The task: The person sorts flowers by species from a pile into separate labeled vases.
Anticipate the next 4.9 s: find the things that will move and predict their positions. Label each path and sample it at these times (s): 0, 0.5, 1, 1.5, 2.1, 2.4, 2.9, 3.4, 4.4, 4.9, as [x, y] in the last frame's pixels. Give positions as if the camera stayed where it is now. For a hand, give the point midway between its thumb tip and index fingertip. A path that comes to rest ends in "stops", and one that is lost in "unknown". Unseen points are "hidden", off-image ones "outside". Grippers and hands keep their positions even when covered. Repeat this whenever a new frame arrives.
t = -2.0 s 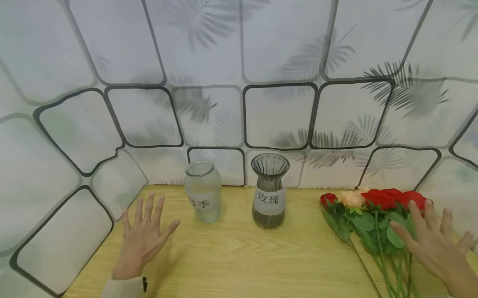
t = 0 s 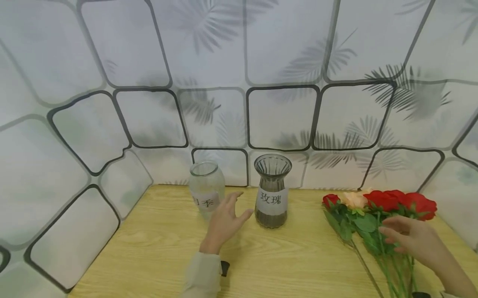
small dark red rosebud: [342, 225] [342, 225] [342, 225] [342, 225] [342, 225] [340, 226] [337, 222] [357, 203] [375, 197] [383, 197]
left hand: [247, 201] [259, 204] [262, 207] stops
right hand: [378, 224] [375, 228] [371, 232] [363, 241] [359, 247] [357, 250] [348, 245] [355, 228] [359, 212] [362, 207]

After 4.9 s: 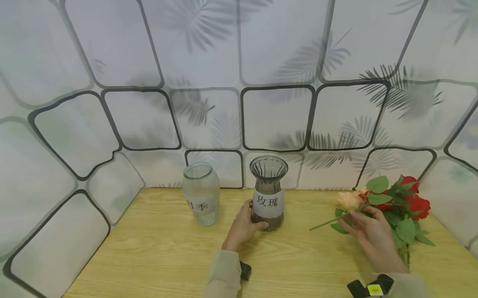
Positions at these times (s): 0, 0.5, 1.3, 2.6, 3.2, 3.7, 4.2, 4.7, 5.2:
small dark red rosebud: [379, 197] [395, 195] [394, 184] [376, 165] [357, 143] [331, 133] [302, 141] [279, 160] [279, 160]
right hand: [358, 207] [359, 201] [348, 182] [328, 162] [311, 156] [296, 159] [291, 168] [305, 180] [320, 189]

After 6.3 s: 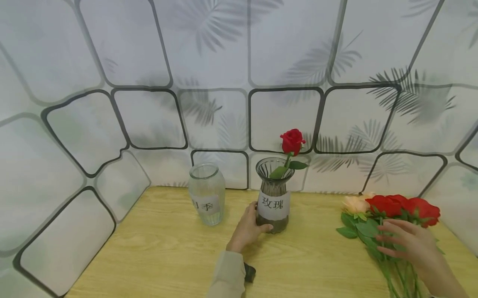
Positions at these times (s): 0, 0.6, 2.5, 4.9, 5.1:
open red rose: [382, 219] [382, 219] [385, 228] hidden [390, 203]
right hand: [376, 219] [395, 238] [383, 254] unknown

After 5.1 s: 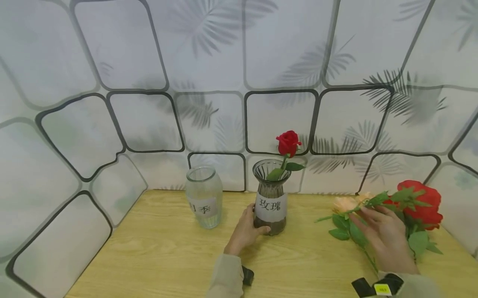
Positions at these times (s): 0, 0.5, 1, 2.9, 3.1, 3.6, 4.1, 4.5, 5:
open red rose: [385, 202] [377, 191] [380, 180] [349, 154] [342, 151] [322, 142] [308, 146] [290, 148] [291, 163]
right hand: [368, 203] [362, 196] [357, 184] [321, 154] [313, 155] [296, 161] [288, 166] [283, 169] [292, 168]

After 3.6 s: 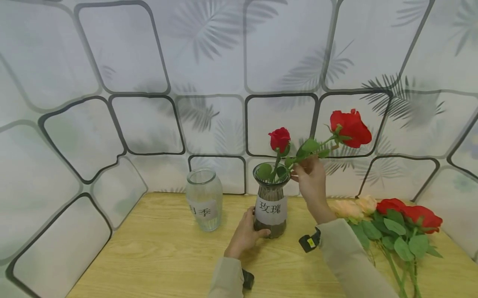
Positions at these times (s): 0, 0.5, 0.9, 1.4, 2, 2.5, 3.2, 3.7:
open red rose: [322, 145] [308, 149] [290, 151] [291, 166] stops
right hand: [296, 163] [288, 168] [283, 172] [293, 171] [313, 184] [330, 190] [358, 204] [375, 213]

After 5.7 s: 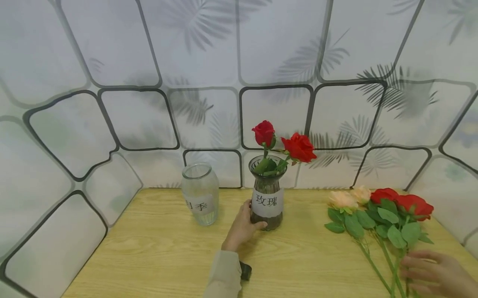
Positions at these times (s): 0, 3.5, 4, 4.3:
open red rose: [410, 228] [432, 193] [431, 192] [429, 190]
right hand: [399, 260] [407, 211] [399, 204] [392, 202]

